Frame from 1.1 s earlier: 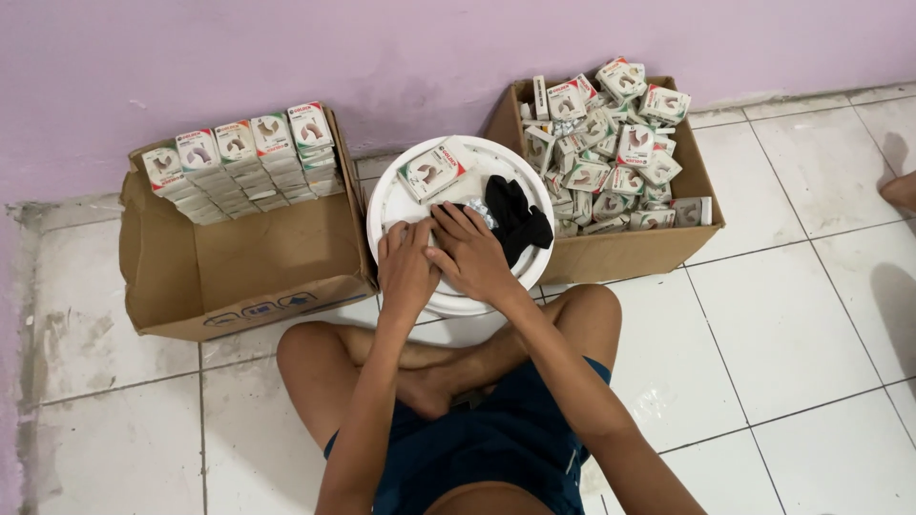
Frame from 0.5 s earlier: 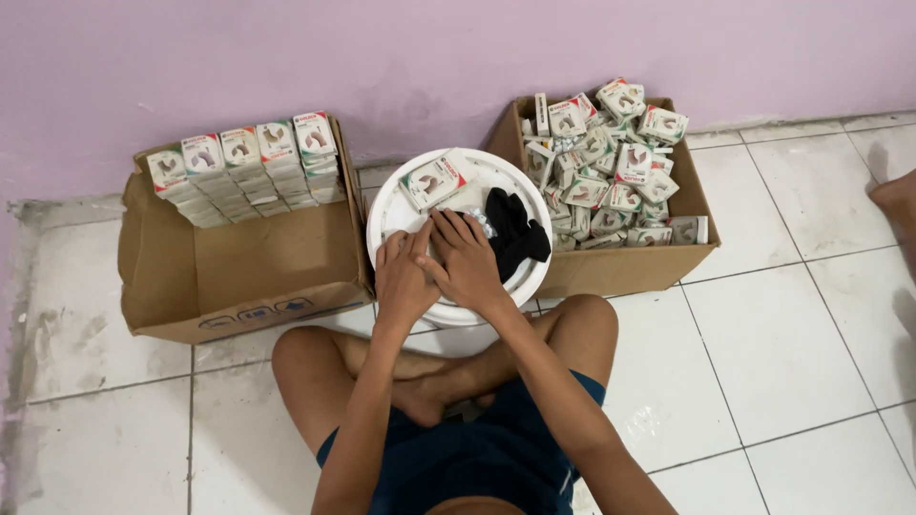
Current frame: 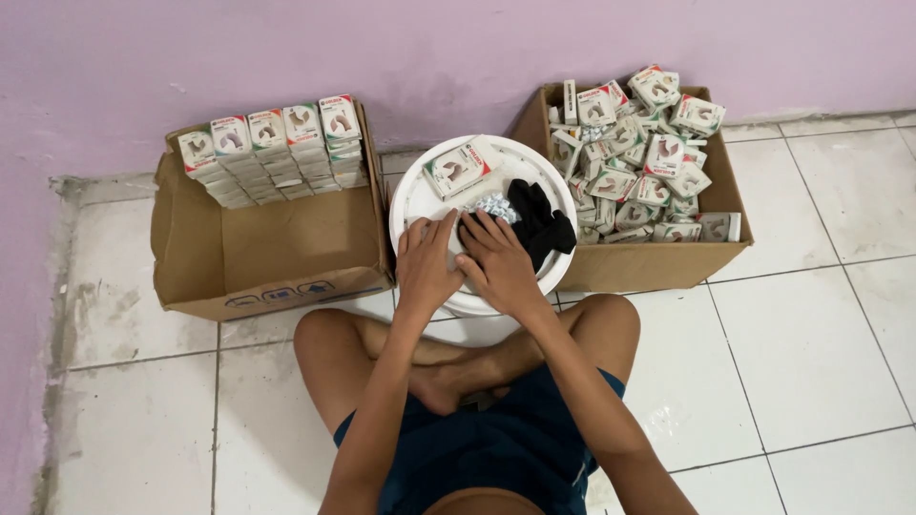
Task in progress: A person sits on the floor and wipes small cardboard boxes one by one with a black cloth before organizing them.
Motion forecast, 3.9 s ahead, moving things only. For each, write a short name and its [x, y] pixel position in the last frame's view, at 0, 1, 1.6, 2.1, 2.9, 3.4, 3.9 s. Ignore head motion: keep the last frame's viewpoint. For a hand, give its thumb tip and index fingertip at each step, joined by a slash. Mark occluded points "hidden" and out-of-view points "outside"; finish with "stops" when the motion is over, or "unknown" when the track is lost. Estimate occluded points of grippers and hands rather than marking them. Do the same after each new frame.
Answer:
black wiping cloth: [474, 227] [482, 210] [482, 223] [491, 215] [476, 211] [465, 218] [493, 204]
silver-blue blister pack: [490, 212] hidden [465, 230] [469, 219] stops
left hand: [458, 263]/[454, 212] [468, 245]/[464, 215] [467, 247]/[458, 219] [468, 247]/[448, 211] [462, 254]/[462, 251] [460, 255]/[461, 250] [462, 251]/[468, 245]
right hand: [453, 257]/[458, 230] [461, 234]/[467, 201] [469, 231]/[467, 210] [481, 222]/[487, 192] [467, 228]/[466, 199] [457, 232]/[450, 210] [478, 217]/[488, 187]

